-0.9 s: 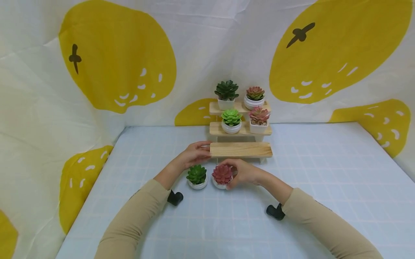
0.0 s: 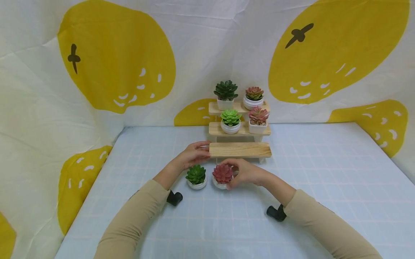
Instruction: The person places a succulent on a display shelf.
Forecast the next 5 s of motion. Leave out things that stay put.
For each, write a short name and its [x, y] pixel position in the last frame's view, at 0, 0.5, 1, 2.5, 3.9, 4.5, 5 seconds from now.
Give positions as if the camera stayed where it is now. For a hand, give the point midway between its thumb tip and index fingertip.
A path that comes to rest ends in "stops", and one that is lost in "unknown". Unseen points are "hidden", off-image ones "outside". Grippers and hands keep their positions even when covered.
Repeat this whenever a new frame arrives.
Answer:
red succulent in round white pot: [222, 176] [226, 169] [229, 159] [232, 144] stops
right hand: [222, 178] [225, 170] [228, 160] [232, 145] [237, 165] [223, 172] [211, 175]

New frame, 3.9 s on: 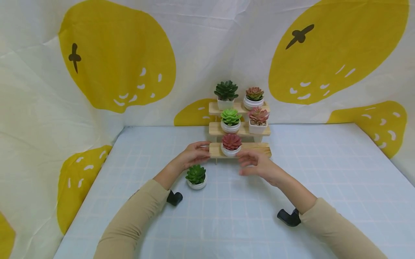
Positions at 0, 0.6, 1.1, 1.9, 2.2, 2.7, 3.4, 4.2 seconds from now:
dark green succulent in round white pot: [196, 177] [196, 177] [196, 177] [196, 177] [196, 177] [197, 177] [206, 177] [224, 173]
right hand: [237, 165] [223, 172] [211, 175] [198, 178] [195, 180] [196, 180] [205, 179] [223, 174]

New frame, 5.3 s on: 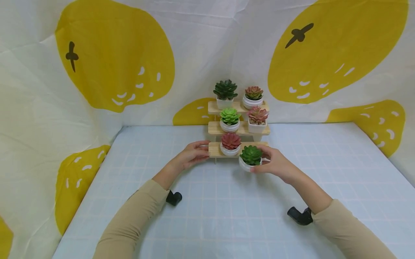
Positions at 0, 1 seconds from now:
dark green succulent in round white pot: [250, 158] [258, 144]
right hand: [250, 159] [257, 145]

